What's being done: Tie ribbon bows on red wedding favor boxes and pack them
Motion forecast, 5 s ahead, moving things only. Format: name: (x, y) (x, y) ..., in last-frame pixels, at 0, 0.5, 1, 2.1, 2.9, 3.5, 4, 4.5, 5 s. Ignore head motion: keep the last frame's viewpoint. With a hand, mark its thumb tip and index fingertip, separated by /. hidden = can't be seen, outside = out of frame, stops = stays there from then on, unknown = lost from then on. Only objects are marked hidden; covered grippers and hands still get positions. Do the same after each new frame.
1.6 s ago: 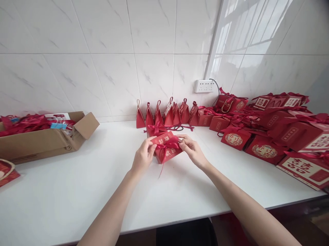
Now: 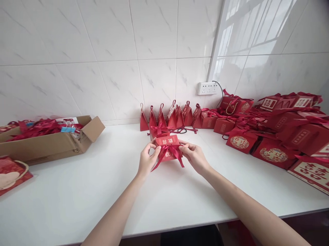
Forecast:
left hand: (159, 146)/(156, 152) (162, 150)/(158, 154) (162, 149)/(157, 153) (160, 146)/(157, 153) (156, 145)/(153, 151) (173, 161)/(171, 166) (169, 157)/(165, 164) (154, 145)/(151, 152) (172, 162)/(171, 164)

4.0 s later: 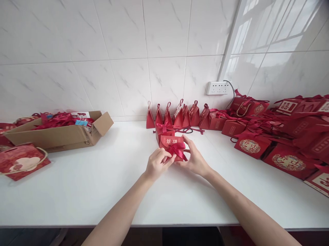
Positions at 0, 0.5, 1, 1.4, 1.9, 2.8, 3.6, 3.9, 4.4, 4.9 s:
left hand: (174, 154)/(169, 161) (160, 141)/(157, 148) (176, 159)/(175, 161) (173, 156)/(172, 158) (160, 142)/(157, 147) (162, 143)/(160, 148) (161, 143)/(159, 149) (160, 143)/(160, 147) (174, 149)/(164, 139) (173, 149)/(163, 140)
right hand: (175, 161)/(182, 135) (175, 162)/(181, 135) (176, 161)/(181, 134) (176, 161)/(182, 134) (176, 162)/(181, 134) (184, 149)/(189, 153) (176, 166)/(182, 136) (176, 159)/(180, 137) (188, 149)/(188, 141) (167, 168)/(174, 180)

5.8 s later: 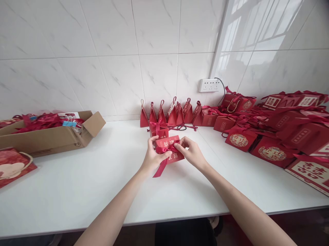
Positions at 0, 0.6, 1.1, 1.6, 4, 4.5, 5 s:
left hand: (171, 150)/(158, 139) (159, 142)/(156, 145) (158, 141)/(155, 146) (159, 141)/(156, 145) (225, 176)/(227, 174) (187, 161)/(189, 160) (146, 139)/(145, 137)
right hand: (175, 142)/(181, 148) (175, 142)/(180, 148) (177, 142)/(182, 148) (171, 156)/(176, 136) unknown

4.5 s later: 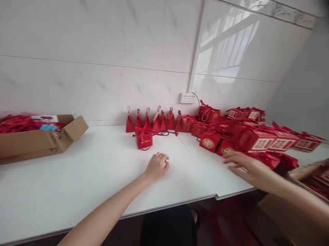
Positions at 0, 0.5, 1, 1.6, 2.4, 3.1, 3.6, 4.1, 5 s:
red favor box with gold lettering, cord handle and bow: (144, 138) (139, 139) (144, 155) (150, 160) (152, 155) (152, 155) (155, 158) (156, 160) (151, 157)
left hand: (166, 162)/(168, 161) (131, 144)/(130, 142) (126, 137)/(130, 141) (144, 144)/(138, 151) (145, 147)/(146, 142) (144, 144)/(140, 150) (145, 146)/(141, 151) (145, 148)/(145, 150) (146, 146)/(142, 148)

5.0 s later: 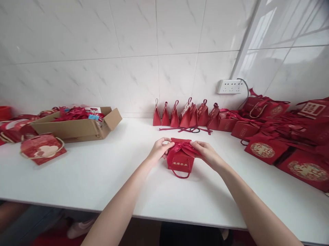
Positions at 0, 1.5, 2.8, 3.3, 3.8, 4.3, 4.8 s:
red favor box with gold lettering, cord handle and bow: (181, 156) (181, 155) (225, 162) hidden hidden hidden hidden
left hand: (176, 143)/(171, 144) (173, 140)/(170, 145) (169, 145)/(168, 145) (173, 151)/(173, 152) (204, 165)/(206, 155) unknown

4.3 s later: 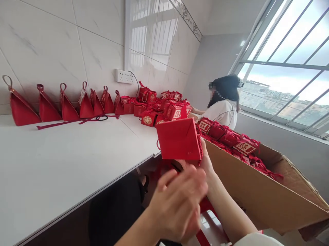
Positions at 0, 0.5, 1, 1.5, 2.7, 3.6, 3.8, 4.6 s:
red favor box with gold lettering, cord handle and bow: (179, 141) (178, 145) (175, 145) (178, 147) (179, 162) (172, 173) (173, 167) (204, 152)
left hand: (196, 204)/(204, 187) (181, 171)/(187, 161) (179, 170)/(185, 164) (181, 175)/(189, 169) (168, 148)/(163, 155) (151, 159)/(146, 164) (172, 175)/(172, 173) (216, 186)/(211, 158)
right hand: (198, 134)/(184, 137) (198, 140)/(183, 142) (196, 140)/(180, 142) (201, 142)/(184, 143) (176, 180)/(186, 147) (168, 194)/(180, 152) (170, 190)/(184, 151) (216, 144)/(203, 149)

